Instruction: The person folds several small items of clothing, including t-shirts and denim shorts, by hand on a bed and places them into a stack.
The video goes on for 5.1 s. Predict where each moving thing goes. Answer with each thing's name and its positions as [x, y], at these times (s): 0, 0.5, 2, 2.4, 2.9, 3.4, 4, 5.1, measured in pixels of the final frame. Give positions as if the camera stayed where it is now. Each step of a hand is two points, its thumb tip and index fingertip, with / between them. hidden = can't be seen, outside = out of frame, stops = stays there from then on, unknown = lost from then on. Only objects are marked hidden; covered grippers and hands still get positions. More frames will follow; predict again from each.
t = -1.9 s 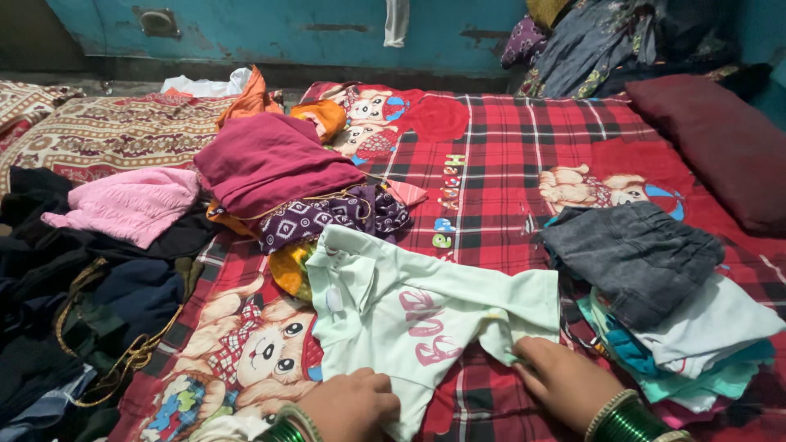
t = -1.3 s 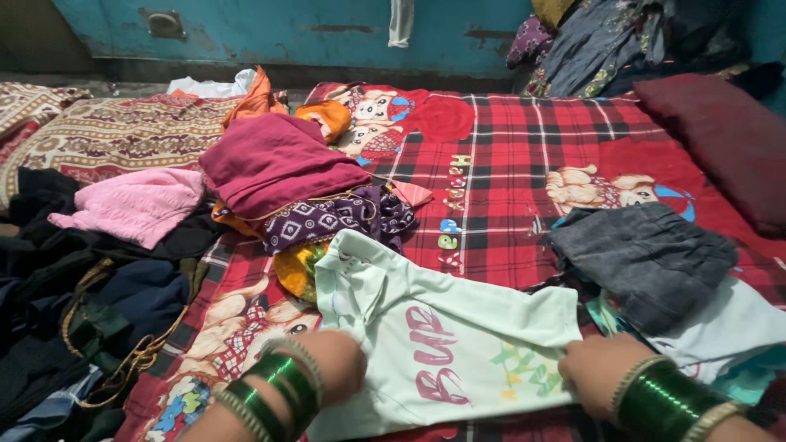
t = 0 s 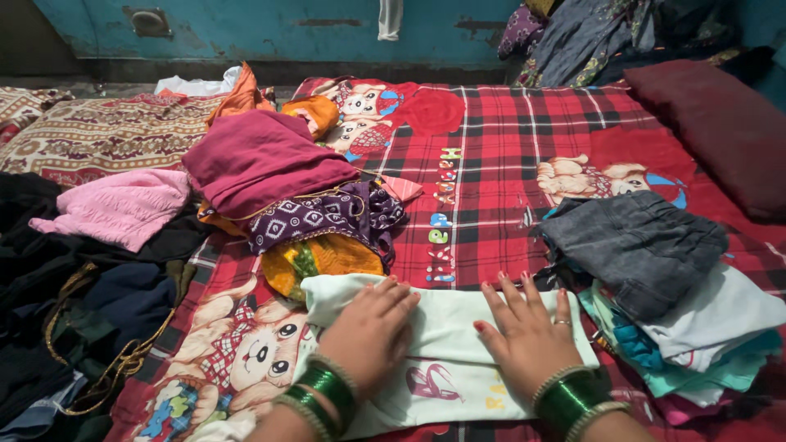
mint green printed t-shirt: [445, 346] [449, 350] [446, 353] [444, 355] [440, 331] [447, 318] [448, 322] [441, 318]
left hand: [409, 329]/[410, 294] [414, 336]/[411, 295] [414, 338]/[411, 296] outside/[404, 378] [359, 359]/[366, 337] [353, 304]/[355, 278] [423, 354]/[417, 305] [418, 351]/[415, 300]
right hand: [481, 330]/[487, 281] [485, 329]/[503, 283] [482, 327]/[509, 282] [481, 428]/[465, 345] [562, 366]/[541, 346] [549, 294]/[539, 270] [486, 340]/[511, 292] [532, 323]/[578, 298]

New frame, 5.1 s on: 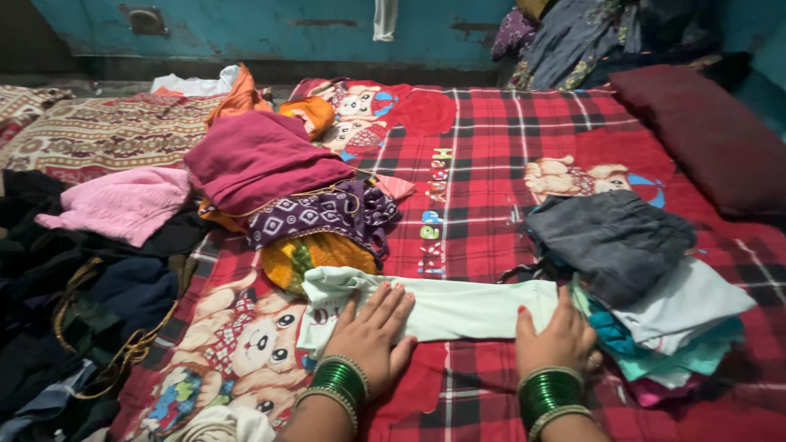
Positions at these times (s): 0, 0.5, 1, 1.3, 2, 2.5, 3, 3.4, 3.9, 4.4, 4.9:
left hand: [410, 339]/[407, 292] [409, 340]/[406, 293] [408, 340]/[406, 292] [409, 339]/[406, 292] [336, 299]/[341, 259] [349, 306]/[351, 298] [383, 306]/[369, 309] [385, 316]/[370, 315] [391, 315]/[373, 316] [336, 284]/[337, 269] [316, 244]/[307, 242]
right hand: [519, 313]/[562, 290] [520, 297]/[530, 284] [534, 288]/[537, 277] [484, 318]/[492, 281] [481, 324]/[496, 286] [481, 324]/[498, 286] [478, 323]/[496, 286] [476, 319]/[490, 279] [401, 328]/[401, 287] stops

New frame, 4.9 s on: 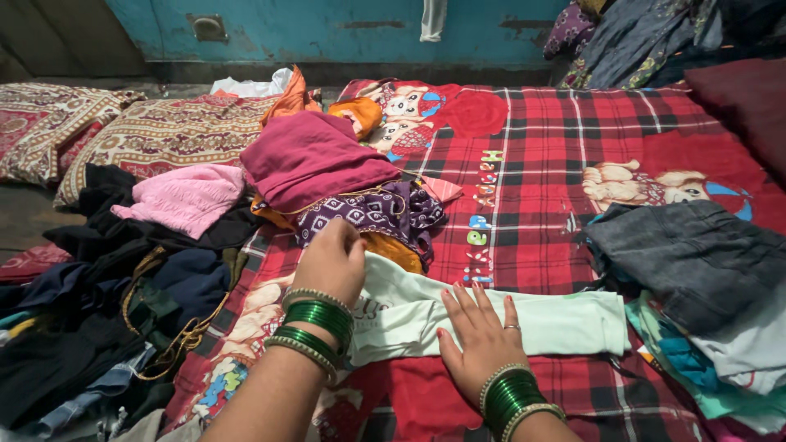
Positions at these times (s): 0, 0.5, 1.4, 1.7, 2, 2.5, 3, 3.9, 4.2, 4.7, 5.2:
mint green printed t-shirt: [479, 319] [481, 319] [483, 320] [482, 319] [481, 318] [479, 315] [480, 317] [484, 303] [489, 305] [483, 308] [479, 311]
left hand: [362, 242]/[352, 239] [379, 261]/[369, 264] [377, 297]/[407, 261] [380, 282]/[396, 258] [399, 242]/[389, 230] [362, 301]/[373, 291] [431, 313]/[432, 299] [431, 323]/[429, 298] stops
right hand: [443, 333]/[445, 287] [442, 333]/[447, 290] [444, 333]/[447, 290] [441, 333]/[449, 284] [435, 335]/[451, 278] [441, 329]/[462, 308] [447, 328]/[467, 308] [570, 287]/[594, 262] [609, 310]/[622, 290] [568, 300]/[558, 279] [586, 301]/[572, 287]

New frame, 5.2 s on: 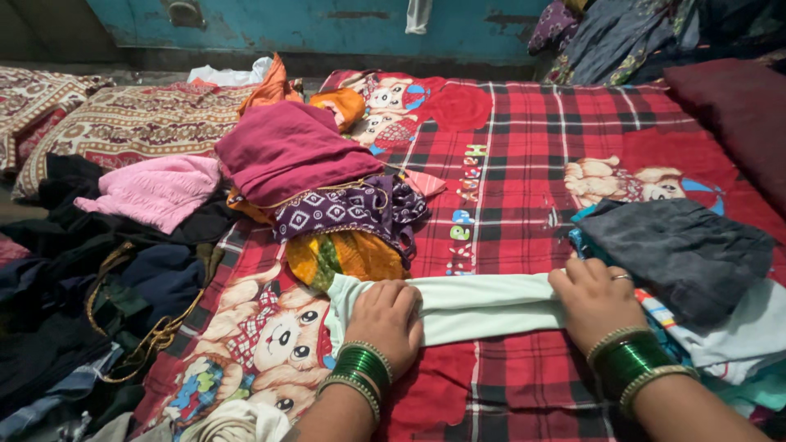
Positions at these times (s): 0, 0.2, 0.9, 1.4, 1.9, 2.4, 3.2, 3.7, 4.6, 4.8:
mint green printed t-shirt: [464, 308] [465, 312] [467, 308] [462, 311] [510, 305] [526, 305] [509, 303] [509, 301] [500, 301] [458, 292]
left hand: [416, 321]/[414, 297] [418, 322]/[415, 296] [412, 318]/[408, 298] [371, 305]/[316, 301] [452, 285]/[423, 243] [478, 277]/[469, 254] [496, 309]/[476, 268] [499, 308]/[478, 268] [499, 309]/[481, 269] [495, 320]/[477, 279]
right hand: [568, 298]/[555, 284] [573, 302]/[565, 288] [514, 331]/[536, 281] [515, 330]/[537, 282] [516, 331]/[539, 281] [519, 333]/[542, 283] [517, 298]/[543, 267] [553, 278]/[546, 242] [537, 273]/[539, 245] [476, 269]/[484, 234]

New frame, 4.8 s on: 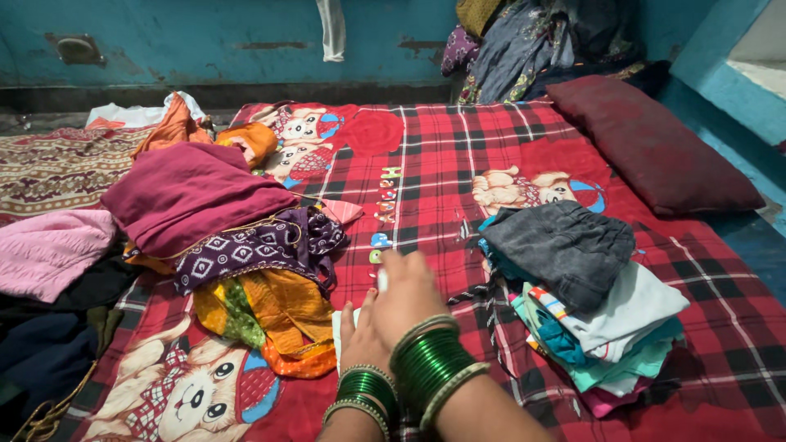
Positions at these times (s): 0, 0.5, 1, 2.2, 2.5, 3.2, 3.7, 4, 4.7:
mint green printed t-shirt: [368, 317] [364, 322] [374, 318] [386, 330] [376, 327] [450, 236] [611, 268] [589, 280] [582, 270]
left hand: [409, 338]/[392, 300] [401, 332]/[386, 296] [359, 315]/[357, 283] [364, 325]/[341, 295] [361, 327]/[334, 292] [445, 229]/[429, 216] [614, 266]/[575, 252] [601, 286]/[567, 257] [585, 296]/[573, 242]
right hand: [378, 293]/[384, 258] [383, 328]/[373, 290] [390, 322]/[390, 283] [398, 316]/[420, 310] [389, 312]/[408, 308] [492, 203]/[494, 195] [632, 213]/[633, 206] [601, 240]/[612, 219] [594, 252]/[609, 232]

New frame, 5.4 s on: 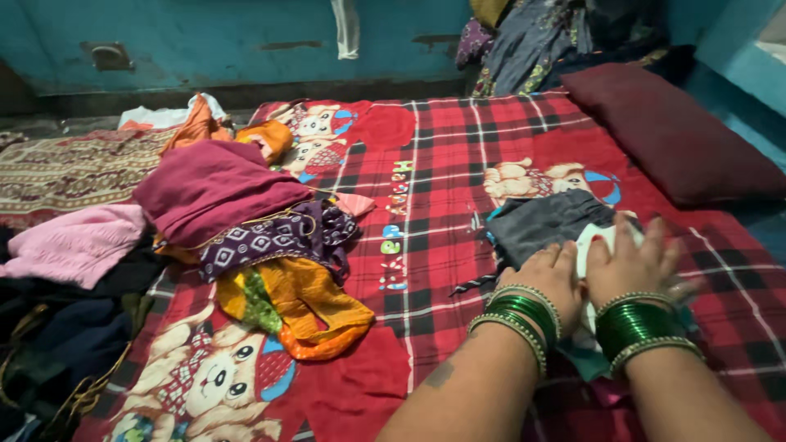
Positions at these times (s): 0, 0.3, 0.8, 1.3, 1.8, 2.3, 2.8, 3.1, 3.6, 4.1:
mint green printed t-shirt: [598, 264] [559, 271] stops
small black garment: hidden outside outside outside outside [33, 387] [242, 338] [173, 331] [254, 269] [351, 328]
dark green and olive garment with gold trim: [27, 371] [27, 371] [27, 371] outside [47, 378] stops
left hand: [580, 283]/[566, 242] [473, 297]/[474, 251] [94, 326]/[55, 295] [41, 346]/[37, 343] [11, 336]/outside [69, 330]/[83, 332] [323, 323]/[331, 306] [334, 288]/[329, 272] [306, 217]/[325, 201] [314, 375]/[334, 368]
right hand: [592, 240]/[624, 211] [460, 245]/[465, 197] [230, 391]/[241, 316] [246, 424]/[260, 337] [240, 422]/[254, 333] [251, 424]/[265, 333] [340, 330]/[328, 313] [349, 296]/[344, 259] [424, 224]/[413, 190] [469, 381]/[448, 366]

